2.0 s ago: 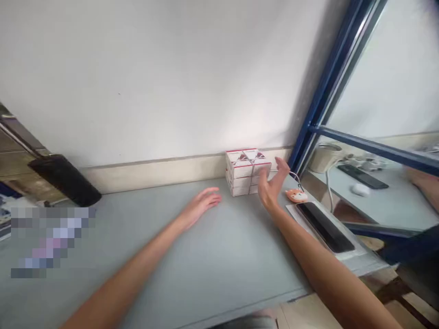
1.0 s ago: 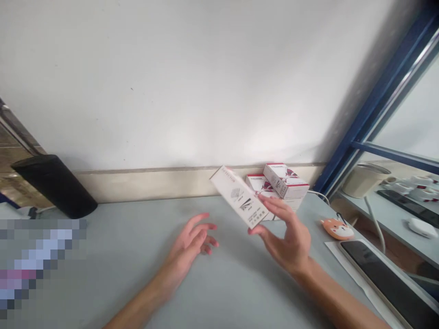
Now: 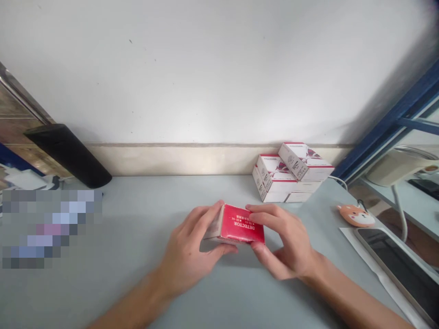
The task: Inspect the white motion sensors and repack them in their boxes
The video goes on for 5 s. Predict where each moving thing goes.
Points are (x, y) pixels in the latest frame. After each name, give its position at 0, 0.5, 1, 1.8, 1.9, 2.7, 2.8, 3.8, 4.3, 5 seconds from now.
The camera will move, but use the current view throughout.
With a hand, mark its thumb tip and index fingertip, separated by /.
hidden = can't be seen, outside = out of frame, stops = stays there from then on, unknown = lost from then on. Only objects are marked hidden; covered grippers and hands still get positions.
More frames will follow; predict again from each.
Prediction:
red and white detector box: (235, 226) (237, 229) (236, 225) (239, 228) (239, 231) (238, 230) (238, 226) (241, 249) (229, 238) (224, 223)
left hand: (233, 241)/(223, 203) (236, 248)/(224, 205) (232, 243)/(222, 202) (224, 233)/(230, 208) (224, 232)/(229, 207) (224, 230)/(227, 209) (226, 231)/(227, 209) (233, 256)/(262, 263) (223, 244)/(227, 246) (224, 234)/(210, 231)
right hand: (257, 240)/(251, 222) (263, 243)/(255, 227) (264, 238)/(254, 226) (253, 249)/(245, 223) (251, 249)/(245, 223) (244, 254)/(240, 210) (247, 247)/(240, 209) (259, 204)/(247, 200) (272, 230)/(250, 219) (256, 219)/(247, 216)

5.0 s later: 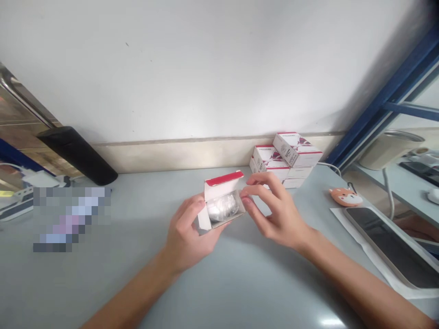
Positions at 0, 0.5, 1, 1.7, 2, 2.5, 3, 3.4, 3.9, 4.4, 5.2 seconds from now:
red and white detector box: (222, 206) (228, 204) (231, 200) (200, 193) (199, 186) stops
white motion sensor: (222, 209) hidden hidden (267, 174) (255, 187) (236, 209) (220, 210) (218, 215) (224, 224) (232, 228) (229, 229)
clear plastic bag: (222, 208) hidden hidden (260, 176) (249, 189) (243, 199) (249, 168) (236, 180) stops
left hand: (223, 216)/(209, 211) (223, 217)/(227, 213) (222, 216)/(227, 204) (200, 191)/(183, 174) (188, 188)/(185, 179) (220, 202)/(242, 211) (214, 205)/(228, 201) (211, 202)/(227, 205) (214, 210)/(235, 214) (221, 214)/(242, 226) (217, 220)/(238, 215)
right hand: (250, 201)/(241, 198) (240, 198)/(238, 194) (236, 199)/(238, 202) (294, 158)/(287, 168) (279, 163)/(274, 175) (270, 171)/(269, 180) (251, 194)/(244, 191) (244, 191)/(237, 199) (275, 165)/(268, 177) (353, 132)/(340, 139) (352, 136)/(353, 147)

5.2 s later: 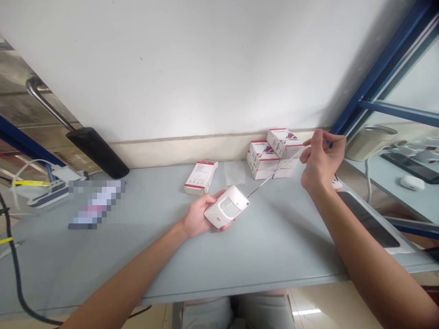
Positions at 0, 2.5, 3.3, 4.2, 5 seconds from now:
white motion sensor: (226, 207) (215, 199) (220, 202) (219, 192) (223, 183)
clear plastic bag: (235, 173) (258, 174) (247, 180) (231, 169) (223, 172)
left hand: (217, 200)/(234, 197) (208, 190)/(224, 192) (212, 195)/(230, 193) (210, 186)/(223, 183) (222, 191)/(222, 179)
right hand: (320, 130)/(323, 139) (276, 152)/(273, 165) (264, 155)/(265, 172) (255, 173)/(273, 156) (231, 193)/(225, 187)

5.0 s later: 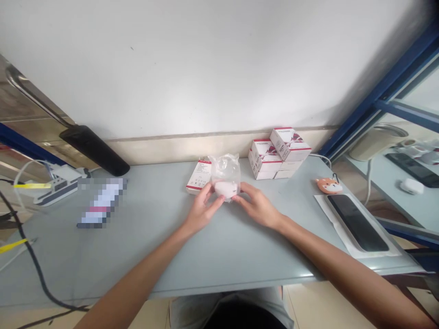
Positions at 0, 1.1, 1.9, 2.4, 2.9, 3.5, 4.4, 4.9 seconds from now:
white motion sensor: (225, 187) (227, 189) (214, 184) (214, 184) (215, 185) (221, 188) (228, 186) (235, 186)
clear plastic bag: (225, 174) (227, 184) (216, 186) (217, 185) (218, 186) (224, 187) (230, 184) (235, 184)
left hand: (224, 196)/(224, 182) (230, 202)/(225, 188) (213, 186)/(213, 180) (208, 180)/(214, 174) (210, 183)/(204, 167) (214, 188)/(208, 177) (225, 200)/(209, 173) (222, 198)/(221, 181)
right hand: (233, 197)/(227, 190) (231, 203)/(227, 193) (234, 196)/(229, 195) (233, 191)/(235, 199) (241, 187)/(243, 195) (256, 173)/(248, 172) (248, 176)/(249, 183) (253, 176)/(254, 182)

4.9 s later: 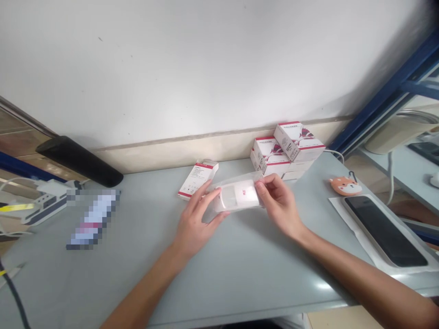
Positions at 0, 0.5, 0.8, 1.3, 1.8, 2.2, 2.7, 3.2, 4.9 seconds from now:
red and white detector box: (198, 179) (198, 179) (198, 179) (198, 179) (198, 179) (198, 179) (198, 179) (198, 179) (208, 173)
white motion sensor: (237, 196) (235, 204) (233, 204) (237, 207) (237, 200) (238, 200) (237, 205) (228, 207) (246, 176)
clear plastic bag: (237, 194) (235, 203) (233, 203) (237, 207) (237, 200) (237, 200) (236, 205) (228, 206) (244, 174)
left hand: (224, 211)/(222, 191) (223, 216)/(220, 195) (224, 215)/(224, 199) (223, 209)/(227, 199) (216, 211)/(221, 184) (232, 221)/(224, 197) (232, 232)/(220, 202) (205, 196)/(216, 190) (212, 178)/(203, 163)
right hand: (259, 184)/(260, 190) (254, 189)/(253, 193) (252, 184)/(255, 185) (256, 184)/(255, 177) (253, 183)/(252, 181) (255, 182)/(254, 178) (251, 184)/(250, 182) (251, 189)/(246, 187) (251, 195)/(250, 165)

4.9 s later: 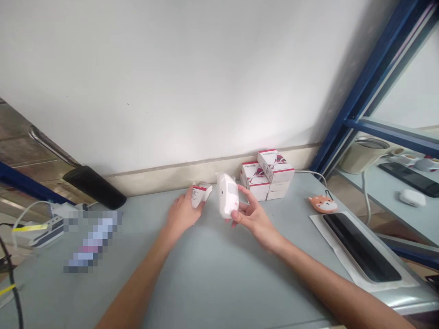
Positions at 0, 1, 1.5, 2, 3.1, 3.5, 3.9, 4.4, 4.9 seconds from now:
red and white detector box: (200, 195) (216, 217) (216, 215) (214, 217) (216, 217) (220, 223) (223, 219) (223, 219) (208, 212)
white motion sensor: (228, 196) (217, 208) (216, 218) (210, 218) hidden hidden hidden hidden hidden
clear plastic bag: (227, 195) (217, 207) (216, 217) (210, 217) hidden hidden hidden hidden hidden
left hand: (205, 200)/(198, 186) (221, 226)/(204, 207) (218, 228)/(213, 217) (222, 231)/(195, 208) (220, 229)/(207, 208) (227, 233)/(216, 215) (227, 229)/(227, 218) (228, 228)/(228, 217) (215, 222)/(207, 206)
right hand: (230, 212)/(235, 187) (228, 228)/(222, 212) (228, 233)/(223, 218) (228, 229)/(221, 216) (230, 233)/(227, 216) (233, 232)/(225, 229) (235, 226)/(228, 221) (236, 221)/(231, 217) (224, 240)/(212, 225)

